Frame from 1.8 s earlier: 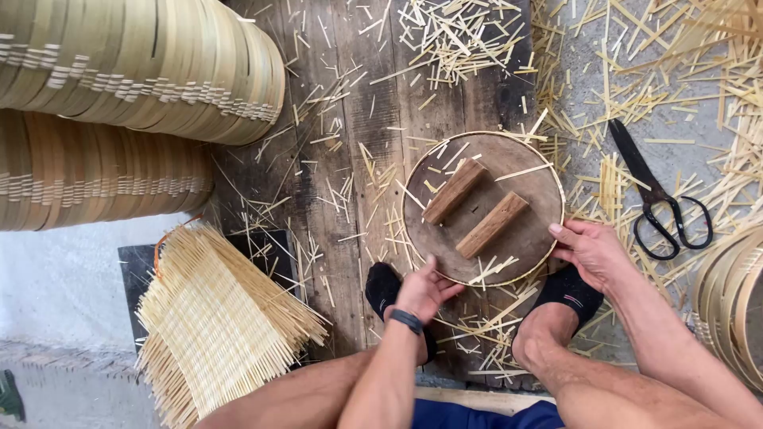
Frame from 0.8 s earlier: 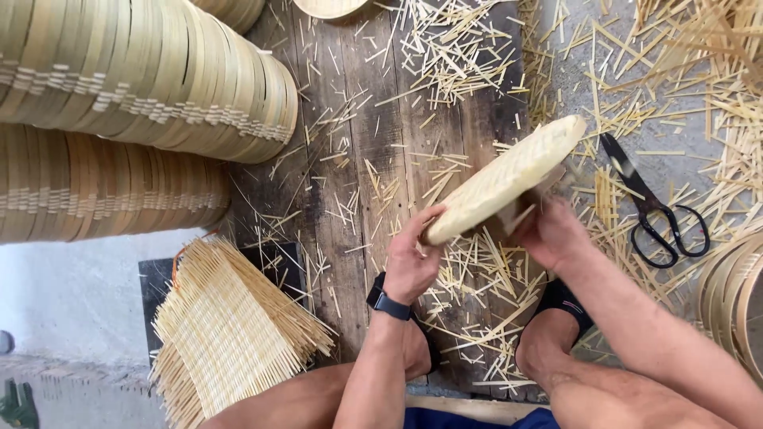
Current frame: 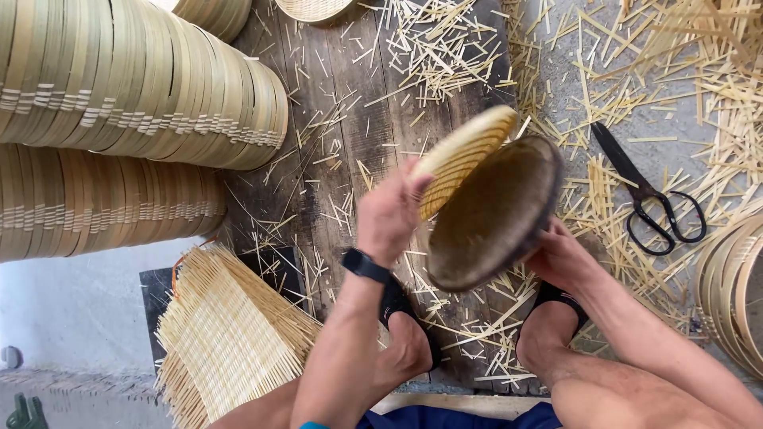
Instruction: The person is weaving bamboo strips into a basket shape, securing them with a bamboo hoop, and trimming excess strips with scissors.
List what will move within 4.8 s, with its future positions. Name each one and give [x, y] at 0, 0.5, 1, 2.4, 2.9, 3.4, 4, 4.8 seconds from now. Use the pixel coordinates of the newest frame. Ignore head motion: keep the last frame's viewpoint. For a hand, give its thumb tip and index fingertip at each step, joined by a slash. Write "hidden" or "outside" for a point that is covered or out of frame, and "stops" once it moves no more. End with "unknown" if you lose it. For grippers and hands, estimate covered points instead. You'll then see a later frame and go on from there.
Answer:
round dark wooden mold with two handles: [496, 213] [484, 197] hidden [480, 184] stops
round woven bamboo tray: [459, 161] [378, 177] [470, 203] outside outside outside hidden hidden
woven bamboo strip mat: [230, 342] [230, 342] [230, 342] [230, 342] [230, 342] [230, 342] [222, 351] [244, 348]
left hand: [428, 180]/[417, 157] [285, 146]/[303, 156] [396, 153]/[403, 154] outside outside [164, 192]/[120, 172] [242, 331]/[243, 341] [302, 317]/[293, 322]
right hand: [524, 225]/[510, 218] [524, 226]/[508, 223] [557, 257]/[565, 248] [592, 249]/[594, 246] unknown

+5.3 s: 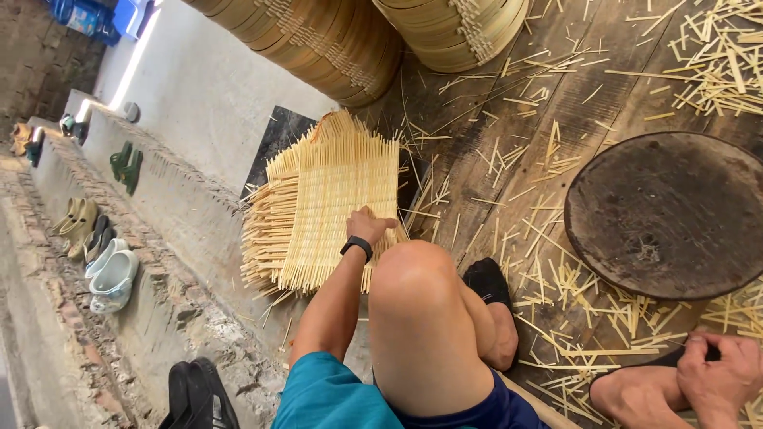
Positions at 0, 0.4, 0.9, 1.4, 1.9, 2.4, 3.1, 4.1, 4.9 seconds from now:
woven bamboo strip mat: [340, 209] [336, 211] [405, 110] [693, 225] [689, 229] [690, 230] [714, 239] [690, 239] [690, 239]
left hand: [396, 225]/[374, 222] [392, 219]/[368, 209] [334, 174]/[352, 146] [581, 307]/[623, 296] [603, 236]/[575, 190] [613, 263]/[630, 201] [607, 309]/[676, 259] [606, 305]/[681, 252] [650, 93]/[680, 99]
right hand: [702, 352]/[698, 350] [706, 354]/[705, 355] [710, 354]/[713, 356] outside outside outside outside outside outside

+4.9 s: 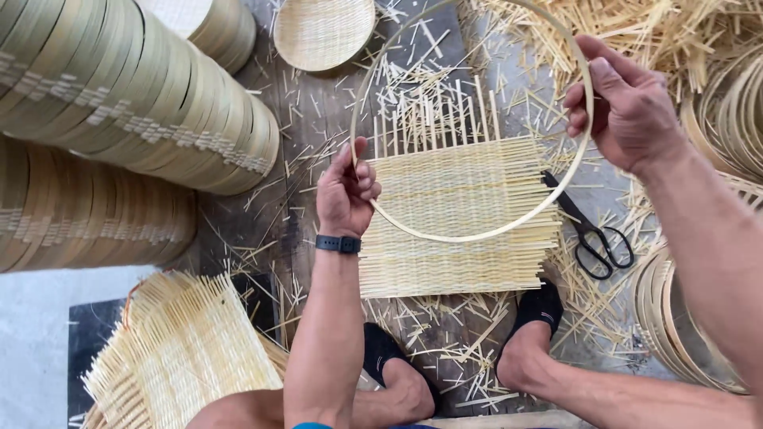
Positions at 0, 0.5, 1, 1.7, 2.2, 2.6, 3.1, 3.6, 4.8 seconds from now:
thin bamboo hoop: [472, 117] [448, 177] [440, 144] [435, 193] [444, 201] [454, 209] [453, 214] [449, 224] [457, 214]
left hand: [340, 147]/[360, 142] [331, 158]/[345, 168] [335, 164]/[353, 179] [360, 206]/[356, 198] [379, 216]/[369, 209] [392, 219]/[386, 213] [392, 225]/[385, 219] [386, 236]/[383, 230] [440, 142]/[441, 141]
right hand: [592, 64]/[567, 49] [519, 130]/[502, 119] [555, 119]/[543, 102] [504, 182]/[506, 168] [511, 193]/[519, 188] [522, 193]/[531, 188] [525, 201]/[534, 195] [526, 211]/[528, 209] [431, 286]/[436, 241]

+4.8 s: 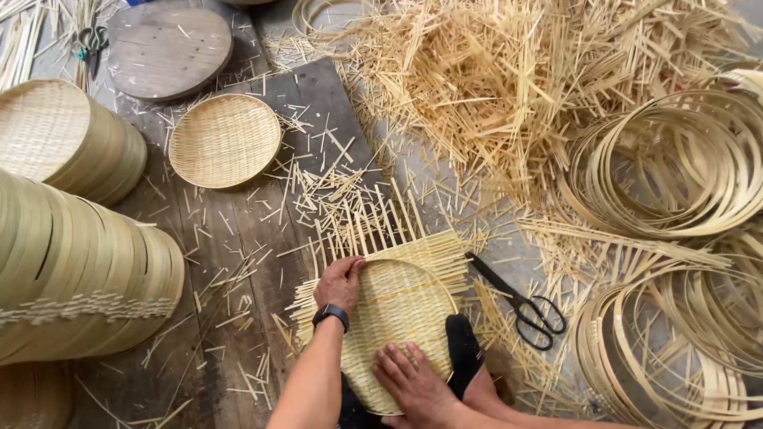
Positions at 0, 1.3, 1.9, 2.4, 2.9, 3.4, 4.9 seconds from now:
round dark wooden mold with two handles: hidden hidden hidden hidden hidden [414, 293] [391, 331]
woven bamboo strip mat: [391, 324] [380, 327] [395, 323] [386, 408] [402, 367] [414, 316] [394, 335]
thin bamboo hoop: [391, 334] [380, 331] [395, 326] [391, 421] [402, 368] [417, 323] [394, 331]
large black scissors: [516, 300] [516, 300] [516, 300] [516, 300] [516, 300] hidden [457, 303]
left hand: [360, 262]/[361, 259] [356, 259]/[351, 275] [351, 302]/[358, 292] outside [340, 348]/[326, 341] [268, 342]/[286, 330] [417, 349]/[363, 303]
right hand: [381, 420]/[376, 365] [404, 254]/[412, 285] [430, 250]/[433, 258] [515, 282]/[535, 281] [452, 339]/[462, 333] [492, 272]/[469, 265] [461, 316]/[482, 299]

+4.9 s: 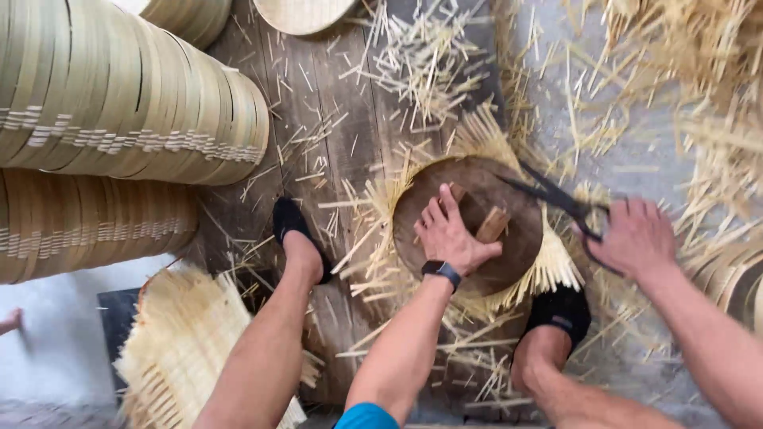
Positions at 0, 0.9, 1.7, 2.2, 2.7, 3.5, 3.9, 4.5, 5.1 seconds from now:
round dark wooden mold with two handles: [469, 226] [467, 244] [455, 244] [458, 248] [460, 245] stops
woven bamboo strip mat: [469, 232] [467, 247] [452, 245] [456, 248] [458, 246] stops
thin bamboo hoop: [469, 229] [467, 245] [455, 245] [459, 247] [461, 245] stops
large black scissors: [575, 209] [578, 206] [530, 200] [526, 200] [526, 196] [550, 202] [564, 204] [555, 198] [535, 198]
left hand: [495, 252]/[441, 188] [474, 281]/[468, 197] [480, 210]/[410, 210] [492, 231]/[425, 214] [497, 254]/[442, 206] [478, 276]/[476, 218] [464, 280]/[491, 237] [456, 287]/[488, 259] [501, 215]/[424, 218]
right hand: [573, 227]/[616, 212] [596, 218]/[611, 212] [549, 222]/[577, 204] [544, 214]/[569, 195] [546, 217]/[579, 208] [565, 218]/[591, 194] [589, 217]/[605, 212] [562, 214]/[593, 196] [533, 205]/[571, 176]

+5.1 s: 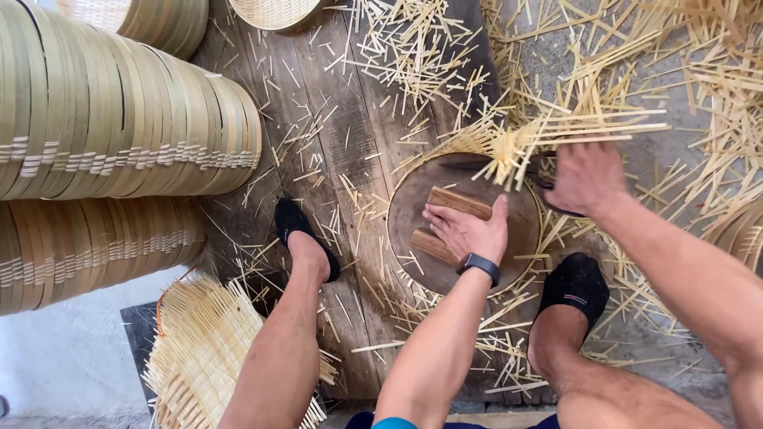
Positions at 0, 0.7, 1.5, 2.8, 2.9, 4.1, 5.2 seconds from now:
round dark wooden mold with two handles: [464, 224] [467, 228] [462, 231] [477, 239] [476, 241] [473, 211] [486, 167]
thin bamboo hoop: [464, 224] [467, 228] [462, 231] [477, 239] [476, 241] [473, 211] [482, 165]
large black scissors: [539, 169] [556, 165] [544, 169] [639, 141] stops
left hand: [505, 192]/[426, 206] [512, 241]/[444, 197] [488, 271]/[469, 202] [474, 163]/[462, 163] [478, 166]/[462, 163] [418, 254]/[424, 257] [439, 242]/[420, 211]
right hand: [538, 177]/[573, 141] [583, 180]/[613, 178] [589, 181]/[601, 172] [540, 223]/[546, 222] [540, 223]/[549, 224] [530, 244]/[525, 249] [527, 187]/[515, 184]

